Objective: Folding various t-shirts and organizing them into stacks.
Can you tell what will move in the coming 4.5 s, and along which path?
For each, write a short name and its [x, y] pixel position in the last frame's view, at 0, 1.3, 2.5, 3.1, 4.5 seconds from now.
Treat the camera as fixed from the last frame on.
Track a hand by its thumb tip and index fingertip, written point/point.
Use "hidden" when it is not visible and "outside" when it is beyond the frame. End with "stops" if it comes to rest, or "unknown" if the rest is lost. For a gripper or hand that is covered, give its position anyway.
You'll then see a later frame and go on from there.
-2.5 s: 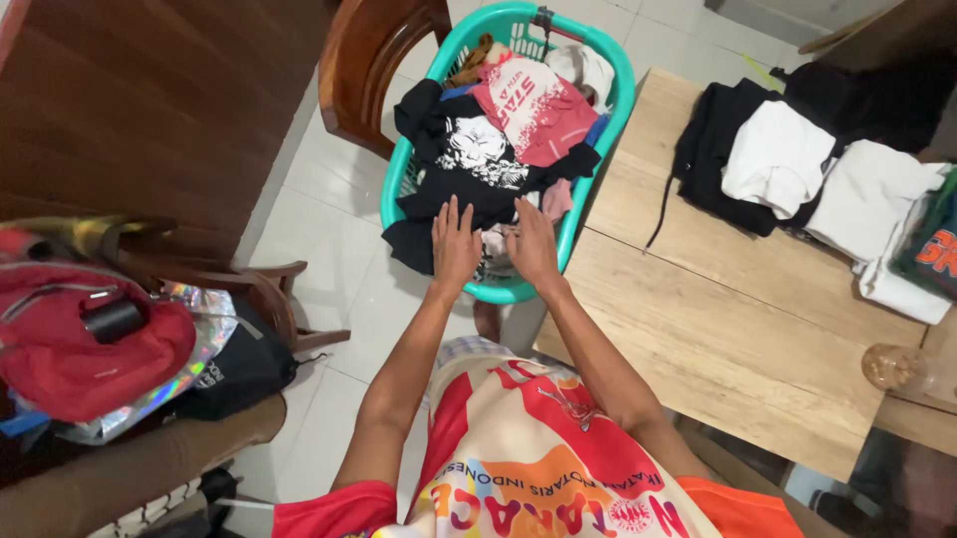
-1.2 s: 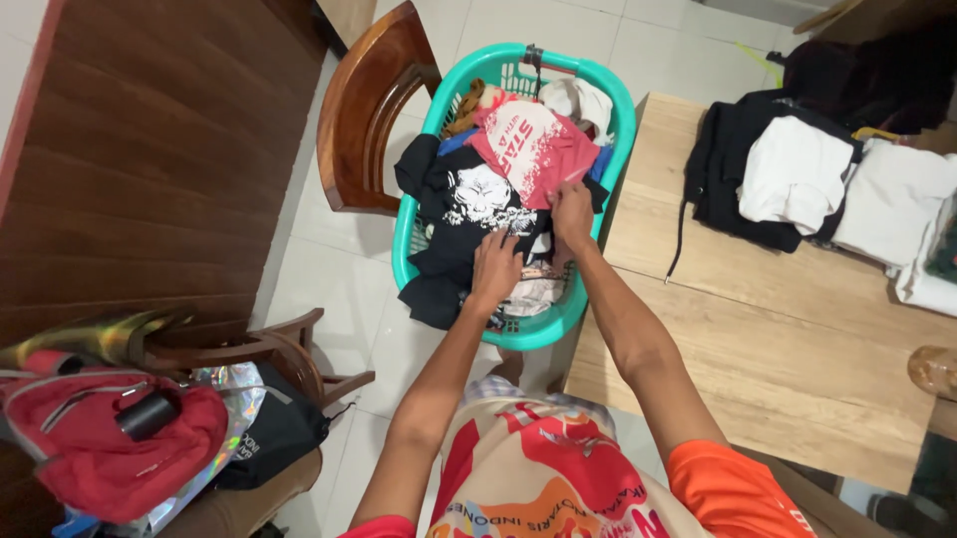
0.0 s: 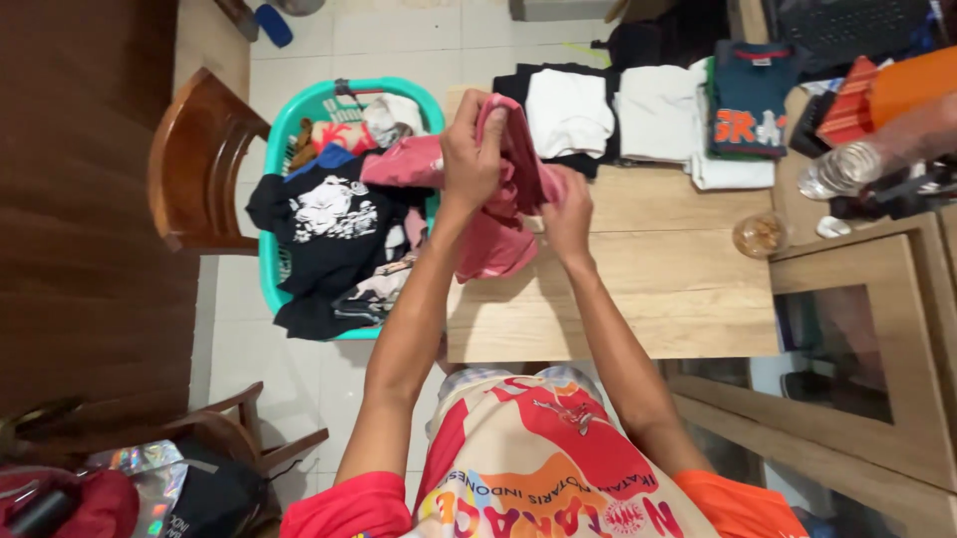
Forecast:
pink t-shirt with white print: [493, 187] [635, 221] [655, 166] [625, 176] [659, 217]
left hand: [497, 105]/[498, 107] [559, 189]/[542, 150] [454, 47]/[470, 18] [455, 78]/[458, 75] [437, 101]/[423, 111]
right hand: [551, 198]/[548, 166] [731, 224]/[717, 175] [925, 103]/[942, 106] [853, 124]/[853, 134] outside

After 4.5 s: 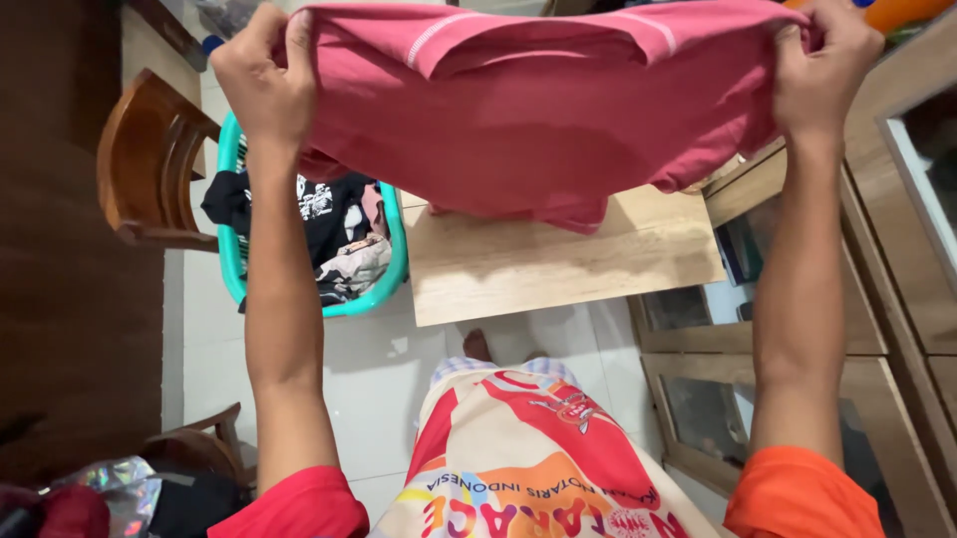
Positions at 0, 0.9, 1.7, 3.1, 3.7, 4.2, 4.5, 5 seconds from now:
pink t-shirt with white print: [538, 117] [598, 159] [530, 215] [532, 243] [482, 261] [477, 253] [481, 254] [469, 251]
left hand: [298, 15]/[291, 30] outside [485, 216]/[465, 189] [615, 388]/[610, 373] [621, 346]/[589, 354] [593, 352]/[588, 357] [585, 357]/[576, 355] [566, 380]/[555, 365]
right hand: [796, 37]/[794, 29] outside [565, 206]/[580, 172] [663, 277]/[679, 276] [642, 232]/[650, 235] [645, 230]/[646, 229] [642, 222]/[642, 223] [586, 141]/[583, 138]

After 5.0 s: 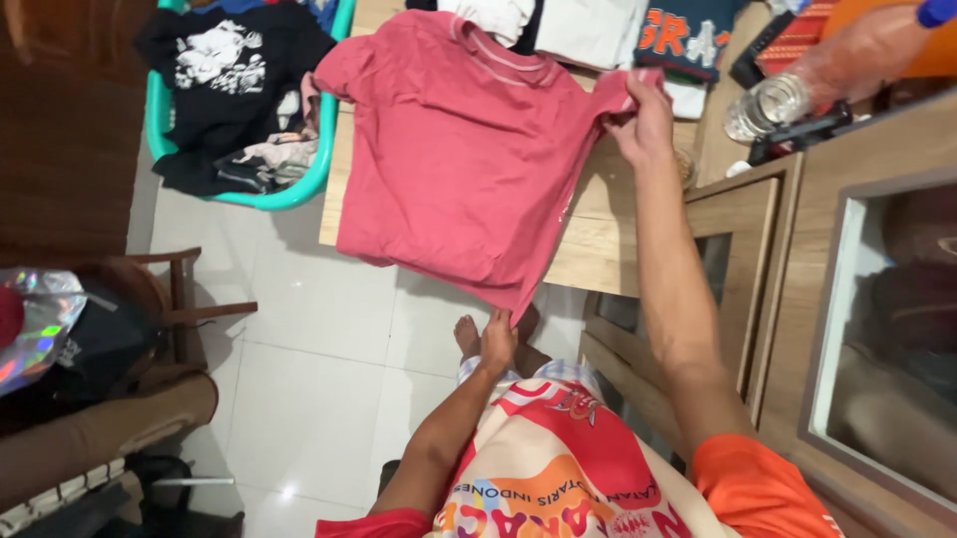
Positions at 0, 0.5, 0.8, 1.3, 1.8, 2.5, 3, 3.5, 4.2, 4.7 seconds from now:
pink t-shirt with white print: [461, 161] [447, 160] [461, 161] [498, 162] [512, 180] [501, 188] [507, 181] [506, 168] [507, 152] [490, 141]
left hand: [514, 327]/[509, 310] [491, 328]/[492, 327] [454, 322]/[438, 302] [461, 243]/[457, 245] [559, 135]/[554, 118] [569, 90]/[560, 86] [589, 51]/[583, 43] [563, 60]/[570, 54] [443, 126]/[434, 103] [413, 221]/[397, 209]
right hand: [633, 77]/[630, 72] [493, 47]/[499, 57] [487, 110]/[505, 95] [532, 235]/[564, 206] [522, 273]/[564, 258] [516, 301]/[543, 304] [515, 324]/[524, 319] [506, 307]/[520, 300] [480, 129]/[494, 95] [361, 75]/[352, 60]

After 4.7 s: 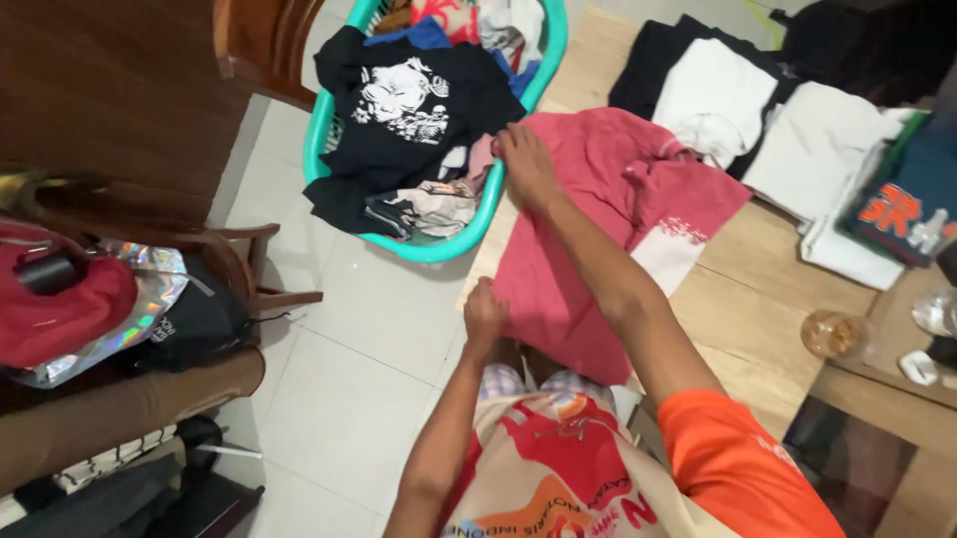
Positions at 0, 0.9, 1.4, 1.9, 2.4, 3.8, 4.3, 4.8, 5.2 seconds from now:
pink t-shirt with white print: [601, 236] [593, 241] [599, 243] [613, 259] [624, 260] [632, 274] [620, 291] [592, 301] [584, 314]
left hand: [506, 298]/[493, 281] [487, 352]/[483, 333] [480, 363]/[485, 342] [521, 407]/[527, 386] [543, 388]/[546, 369] [607, 247]/[624, 234] [548, 358]/[562, 330] [506, 367]/[491, 354] [513, 398]/[510, 384]
right hand: [500, 150]/[496, 135] [573, 114]/[578, 102] [623, 88]/[619, 88] [742, 228]/[739, 227] [742, 230]/[745, 232] [655, 267]/[673, 231] [572, 359]/[615, 348] [556, 395]/[597, 400] [543, 418]/[546, 409]

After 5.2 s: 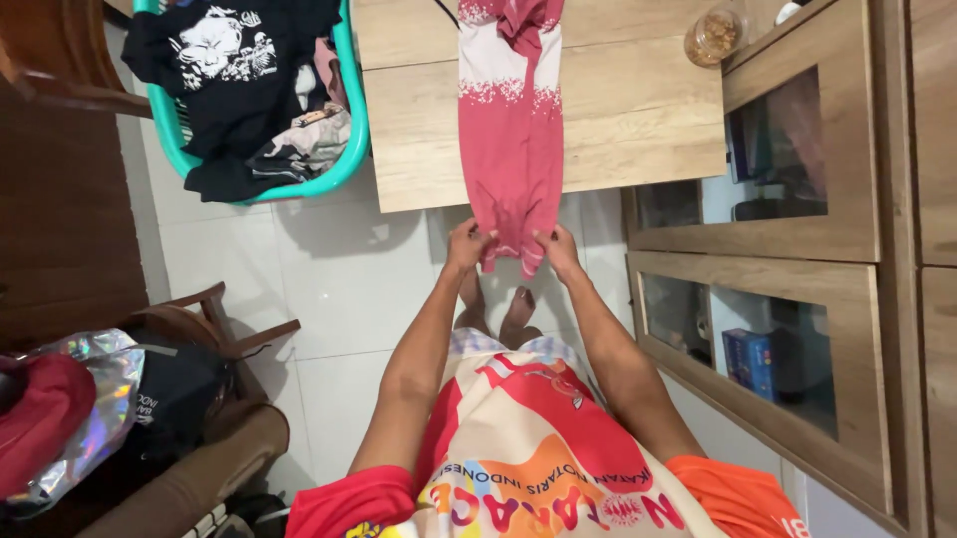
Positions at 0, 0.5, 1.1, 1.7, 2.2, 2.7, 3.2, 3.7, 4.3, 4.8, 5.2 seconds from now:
pink t-shirt with white print: [510, 112] [519, 135] [532, 75] [537, 17] [527, 2] [522, 11] [522, 36] [546, 24] [555, 4] [550, 12] [539, 34]
left hand: [497, 233]/[489, 226] [501, 268]/[490, 255] [484, 128]/[486, 127] outside [505, 0]/outside [518, 19]/outside [502, 13]/[464, 6] [518, 17]/[515, 11] [496, 77]/[510, 47] [552, 77]/[552, 52] [557, 112]/[557, 106]
right hand: [533, 231]/[532, 225] [546, 254]/[547, 245] [586, 123]/[577, 122] outside outside [522, 10]/outside [541, 2]/outside [571, 2]/outside [571, 97]/[568, 51] [574, 3]/outside outside

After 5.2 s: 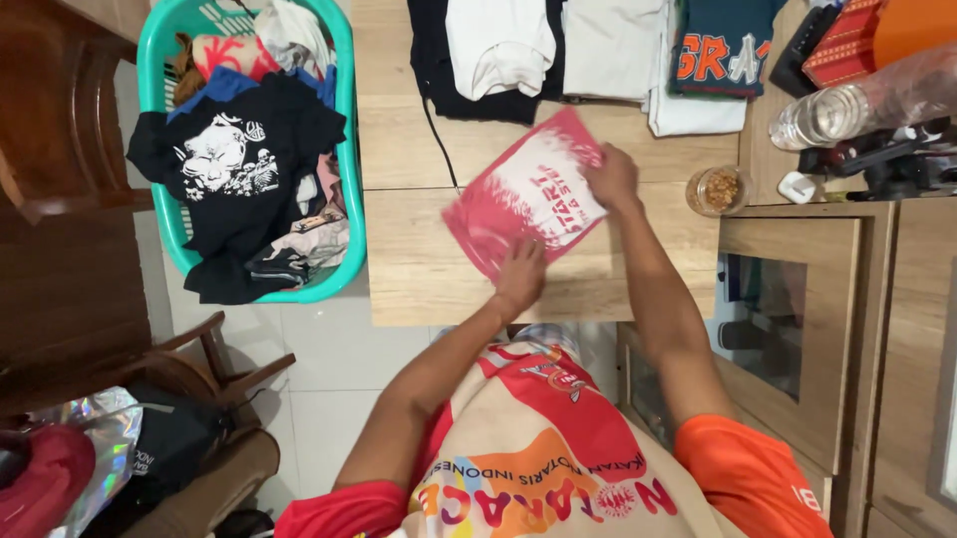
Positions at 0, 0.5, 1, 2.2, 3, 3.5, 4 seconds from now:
pink t-shirt with white print: [529, 197] [543, 229] [541, 234] [499, 45] outside [485, 0] [466, 15]
left hand: [541, 273]/[542, 264] [500, 230]/[496, 212] [501, 225]/[474, 215] [469, 46]/[453, 16] outside [492, 6]/outside [449, 79]/[437, 31]
right hand: [578, 168]/[590, 155] [536, 307]/[534, 320] [558, 225]/[591, 197] [527, 43]/[538, 17] outside [499, 3]/outside [465, 64]/[477, 17]

